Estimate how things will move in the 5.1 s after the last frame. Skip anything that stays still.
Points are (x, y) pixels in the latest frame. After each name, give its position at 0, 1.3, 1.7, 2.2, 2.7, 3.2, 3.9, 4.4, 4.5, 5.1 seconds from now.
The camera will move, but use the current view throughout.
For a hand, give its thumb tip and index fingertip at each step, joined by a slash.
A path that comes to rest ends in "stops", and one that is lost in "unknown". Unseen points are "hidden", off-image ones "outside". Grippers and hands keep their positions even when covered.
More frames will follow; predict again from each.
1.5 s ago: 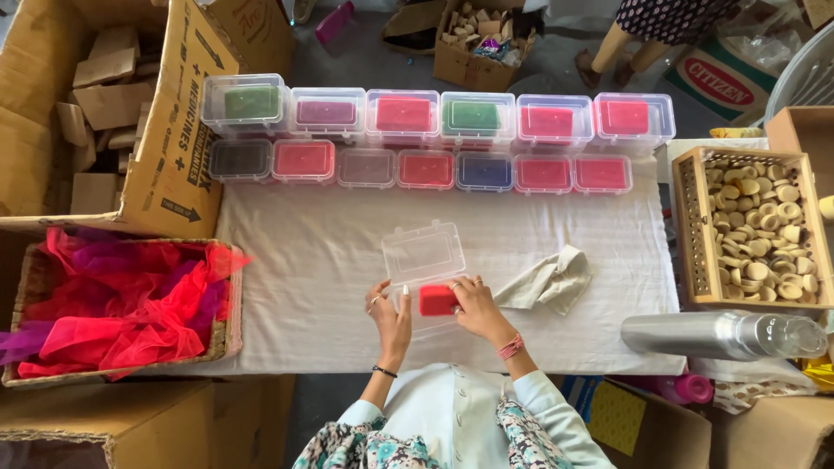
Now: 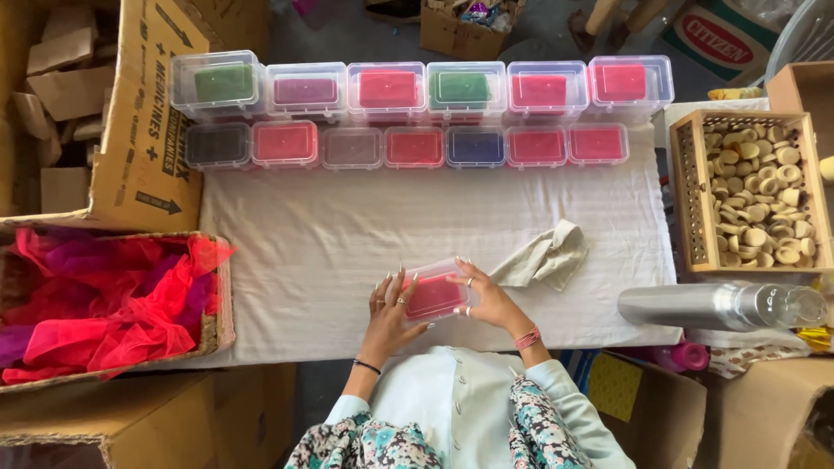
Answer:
clear plastic lidded box: (434, 292) (430, 295) (412, 227) (328, 94) (318, 82) stops
small red container: (433, 296) (429, 297) (409, 232) (325, 93) (313, 81) stops
left hand: (428, 327)/(415, 278) (409, 328)/(372, 288) (348, 322)/(319, 302) (350, 328)/(325, 300) (370, 361)/(348, 336) (387, 384)/(361, 358) (312, 289)/(270, 275) (121, 128)/(105, 145) (150, 130)/(101, 146) (173, 151)/(105, 157)
right hand: (457, 310)/(447, 277) (458, 319)/(450, 286) (444, 255)/(438, 225) (361, 121)/(353, 88) (348, 114)/(342, 81) (401, 212)/(411, 172) (523, 282)/(544, 260) (514, 292)/(535, 271) stops

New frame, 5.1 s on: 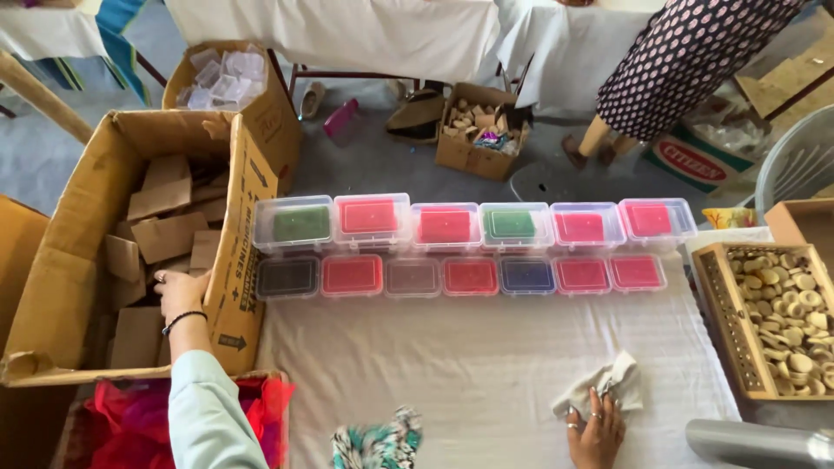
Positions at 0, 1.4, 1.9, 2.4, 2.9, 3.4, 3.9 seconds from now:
off-white wiping cloth: (603, 387) (599, 376) (596, 372) (602, 376) (609, 378) (612, 377) (558, 368)
flat brown wooden block: hidden (200, 231) (199, 237) (196, 243) (220, 264) (426, 361) (430, 354)
flat brown wooden block: hidden hidden hidden hidden (195, 271) (412, 363) (414, 372)
left hand: (218, 267)/(149, 275) (210, 245)/(184, 273) (198, 250)/(199, 259) (183, 255)/(186, 259) (200, 296)/(201, 278) (410, 368)/(391, 351) (449, 374)/(436, 342)
right hand: (570, 410)/(592, 386) (570, 402)/(590, 380) (568, 402)/(589, 379) (571, 402)/(592, 379) (572, 398)/(593, 377) (571, 395)/(593, 375) (559, 374)/(555, 364)

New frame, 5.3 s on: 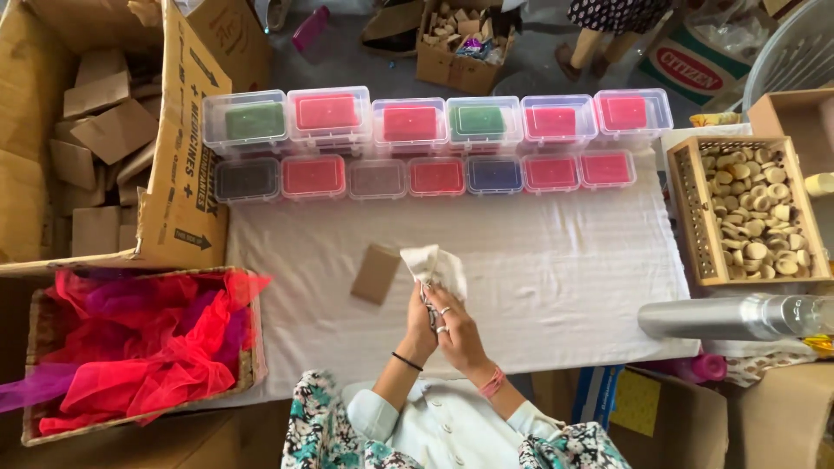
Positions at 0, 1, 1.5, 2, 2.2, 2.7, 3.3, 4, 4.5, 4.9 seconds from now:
off-white wiping cloth: (438, 271) (422, 271) (466, 254) (459, 266) (465, 268) (443, 283) (431, 258) (456, 268) (443, 301) (448, 278)
flat brown wooden block: (425, 293) (423, 294) (456, 292) (454, 305) (456, 299) hidden hidden (455, 309) (410, 282) (412, 281)
left hand: (423, 281)/(445, 278) (411, 284)/(433, 277) (438, 289)/(448, 283) (444, 292)/(437, 270) (459, 298)/(445, 270) (421, 287)/(441, 289) (417, 281)/(440, 277) (442, 290)/(447, 303) (392, 279)/(406, 277) (402, 284)/(415, 280)
right hand: (444, 311)/(428, 286) (438, 294)/(428, 267) (484, 264)/(478, 247) (473, 285)/(471, 268) (479, 279)/(476, 263) (436, 327)/(423, 305) (436, 302)/(424, 272) (480, 251)/(475, 261) (456, 316)/(450, 292) (430, 315)/(424, 297)

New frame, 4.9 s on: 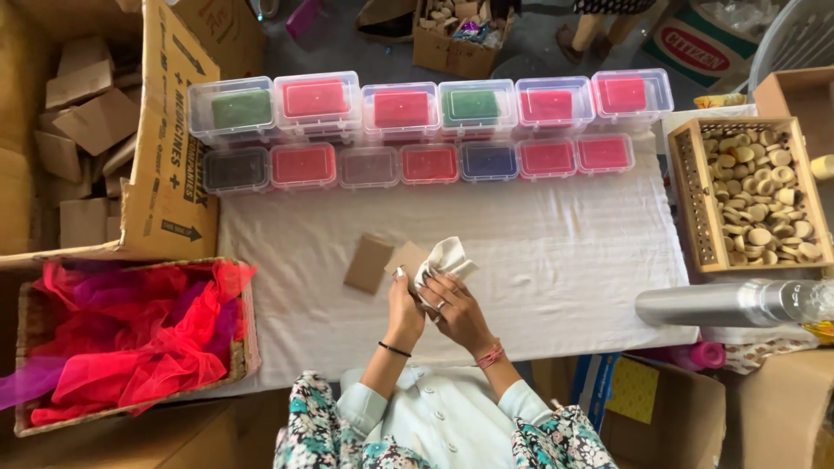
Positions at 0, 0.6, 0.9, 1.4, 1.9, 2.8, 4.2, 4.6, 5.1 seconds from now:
off-white wiping cloth: (444, 264) (478, 285) (441, 289) (437, 268) (427, 277) (443, 292) (429, 261) (474, 238) (455, 268)
flat brown wooden block: (410, 268) (403, 266) (418, 264) (423, 262) (413, 262) (411, 269) (445, 263) (447, 281) (414, 269)
left hand: (400, 272)/(413, 268) (380, 265)/(393, 258) (402, 267)/(420, 263) (409, 259)/(444, 254) (388, 263)/(434, 256) (395, 264)/(405, 261) (420, 264)/(444, 261) (433, 265)/(446, 264) (394, 262)/(405, 257)
right hand: (427, 302)/(421, 283) (488, 277)/(486, 270) (446, 292)/(447, 265) (431, 304)/(420, 277) (427, 311)/(412, 281) (447, 289)/(441, 287) (428, 288)/(417, 258) (478, 238)/(470, 229) (459, 291)/(452, 267)

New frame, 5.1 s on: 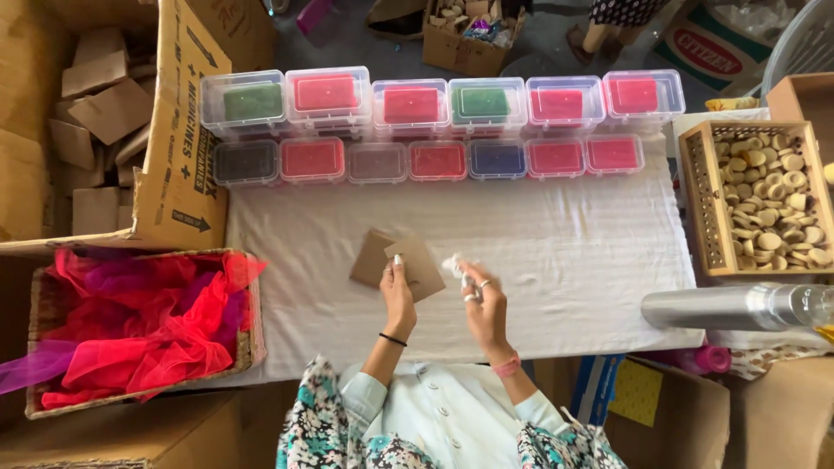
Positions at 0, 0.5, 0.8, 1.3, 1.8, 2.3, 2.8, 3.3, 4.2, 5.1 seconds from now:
off-white wiping cloth: (457, 268) (467, 269) (423, 299) (442, 266) (464, 248) (439, 252) (451, 271) (446, 260) (434, 253) (453, 263)
flat brown wooden block: (416, 268) (430, 274) (407, 265) (431, 257) (449, 276) (451, 295) (432, 268) (419, 261) (427, 275) (433, 275)
left hand: (397, 260)/(408, 256) (409, 261)/(422, 259) (399, 262)/(409, 259) (418, 263)/(450, 257) (434, 266)/(462, 261) (432, 271)/(450, 267) (420, 265)/(427, 263) (417, 267)/(418, 261) (413, 257)/(439, 250) (412, 261)/(430, 261)
right hand: (461, 291)/(454, 267) (476, 261)/(467, 244) (437, 300)/(428, 274) (445, 272)/(443, 241) (467, 272)/(461, 237) (446, 257)/(441, 233) (452, 273)/(451, 249) (439, 286)/(432, 265) (433, 270)/(434, 232) (450, 274)/(455, 248)

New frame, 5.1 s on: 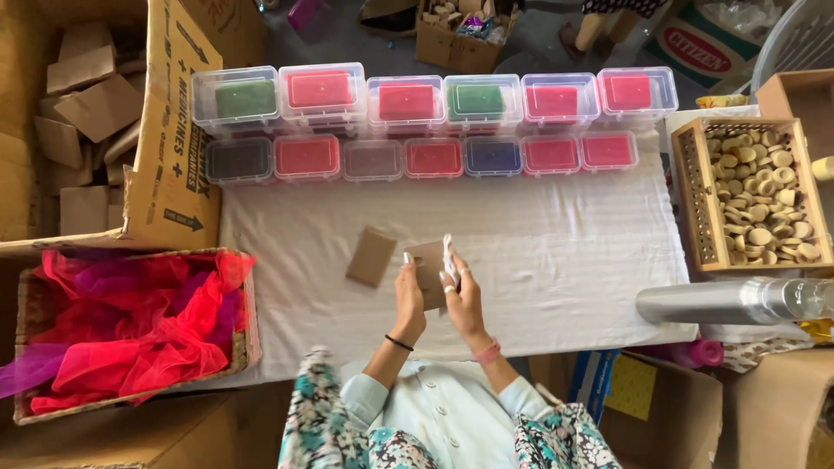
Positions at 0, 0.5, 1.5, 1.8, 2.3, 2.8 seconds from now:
off-white wiping cloth: (448, 261) (452, 292) (432, 249) (423, 268) (440, 261) (439, 249)
flat brown wooden block: (429, 274) (431, 273) (476, 264) stops
flat brown wooden block: (370, 257) (370, 257) (430, 275) (419, 250) (428, 255) (432, 277)
right hand: (446, 271)/(450, 245) (454, 287)/(454, 270) (443, 270)/(440, 236) (433, 294)/(426, 261) (431, 289)/(415, 259) (446, 282)/(428, 257)

